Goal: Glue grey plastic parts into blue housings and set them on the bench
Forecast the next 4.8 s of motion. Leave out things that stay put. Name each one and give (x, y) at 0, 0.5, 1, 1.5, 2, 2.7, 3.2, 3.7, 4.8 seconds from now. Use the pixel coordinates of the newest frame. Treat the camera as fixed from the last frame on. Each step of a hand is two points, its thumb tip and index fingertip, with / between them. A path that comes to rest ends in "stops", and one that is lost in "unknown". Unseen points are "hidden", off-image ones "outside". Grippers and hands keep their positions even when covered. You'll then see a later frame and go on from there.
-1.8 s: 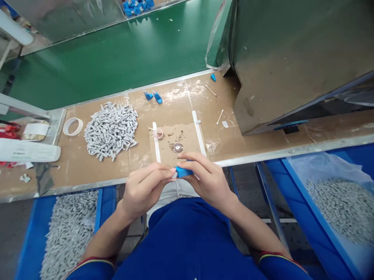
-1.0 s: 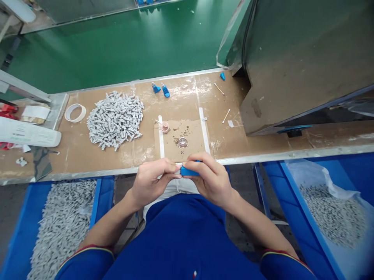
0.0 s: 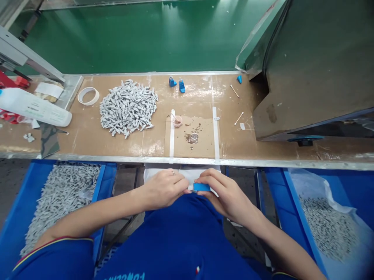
blue plastic housing: (202, 187) (194, 204) (196, 204) (189, 220) (224, 218) (205, 185) (214, 183) (208, 176) (200, 172)
small grey plastic part: (191, 187) (183, 206) (186, 204) hidden hidden hidden (170, 180) (168, 177) (181, 176)
left hand: (192, 193)/(181, 192) (188, 214)/(175, 207) (189, 211)/(179, 206) (183, 232)/(172, 221) (159, 207)/(146, 210) (160, 189)/(172, 170) (172, 184)/(174, 169) (169, 181)/(167, 174) (181, 180)/(180, 175)
right hand: (198, 191)/(193, 186) (191, 212)/(191, 206) (192, 210)/(190, 204) (187, 232)/(188, 223) (212, 222)/(211, 221) (200, 195)/(202, 182) (213, 193)/(210, 178) (212, 184)/(204, 170) (196, 179)/(199, 167)

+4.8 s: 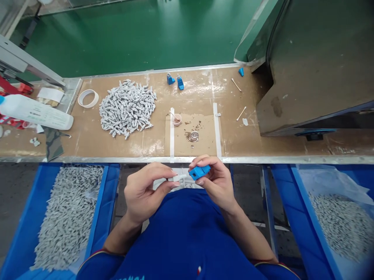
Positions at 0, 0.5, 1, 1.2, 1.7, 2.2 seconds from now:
blue plastic housing: (199, 172) (200, 173) (198, 176) (199, 177) (195, 181) (198, 186)
small grey plastic part: (179, 177) (185, 180) (186, 183) (187, 182) (183, 182) (183, 186)
left hand: (179, 181)/(177, 177) (187, 185)/(186, 182) (189, 185)/(188, 185) (188, 186)/(187, 187) (185, 183)/(182, 189) (182, 188)/(182, 191)
right hand: (194, 180)/(198, 167) (194, 179)/(200, 169) (192, 181)/(198, 173) (193, 184)/(196, 173) (190, 186)/(189, 179) (191, 192)/(192, 183)

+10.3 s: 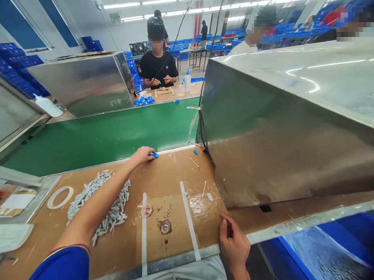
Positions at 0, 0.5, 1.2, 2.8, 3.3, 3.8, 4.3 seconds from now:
bunch of blue housings with grey tips: (154, 155) (150, 130) (162, 151) stops
blue plastic housing: hidden hidden hidden (326, 222) (203, 231) (193, 214) (193, 214)
left hand: (153, 157)/(155, 154) (151, 131)/(148, 129) (101, 219)/(95, 204) unknown
right hand: (223, 221)/(221, 216) (224, 219)/(221, 214) (223, 224)/(222, 217) (309, 218)/(313, 211) (200, 233)/(195, 219) (190, 220)/(189, 212) (191, 220)/(190, 212)

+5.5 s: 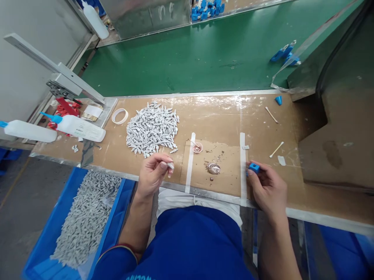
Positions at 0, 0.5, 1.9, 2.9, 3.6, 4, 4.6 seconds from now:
blue plastic housing: (254, 167) (255, 170) (257, 180) (244, 190) (253, 199) stops
small grey plastic part: (170, 165) (194, 170) (225, 165) (240, 187) (235, 191) (232, 194) (236, 193)
left hand: (169, 165)/(171, 162) (194, 171)/(199, 166) (226, 164)/(226, 164) (230, 184)/(244, 188) (229, 192)/(237, 197) (232, 194)/(233, 197) (236, 197)/(231, 196)
right hand: (248, 171)/(248, 163) (250, 174)/(247, 166) (253, 183)/(249, 174) (244, 192)/(230, 180) (244, 198)/(230, 184) (253, 210)/(239, 192) (247, 206)/(237, 189)

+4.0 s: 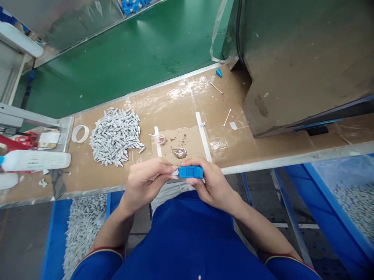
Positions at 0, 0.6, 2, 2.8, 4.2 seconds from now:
blue plastic housing: (191, 172) (193, 171) (190, 181) (188, 196) (157, 164)
small grey plastic part: (175, 173) (178, 171) (177, 182) (168, 195) (154, 147)
left hand: (176, 173)/(177, 175) (177, 174)/(177, 175) (175, 181)/(170, 187) (177, 206)/(175, 185) (165, 165)/(140, 176)
right hand: (187, 180)/(182, 169) (188, 179)/(183, 167) (185, 192)/(181, 177) (186, 207)/(172, 188) (156, 183)/(142, 139)

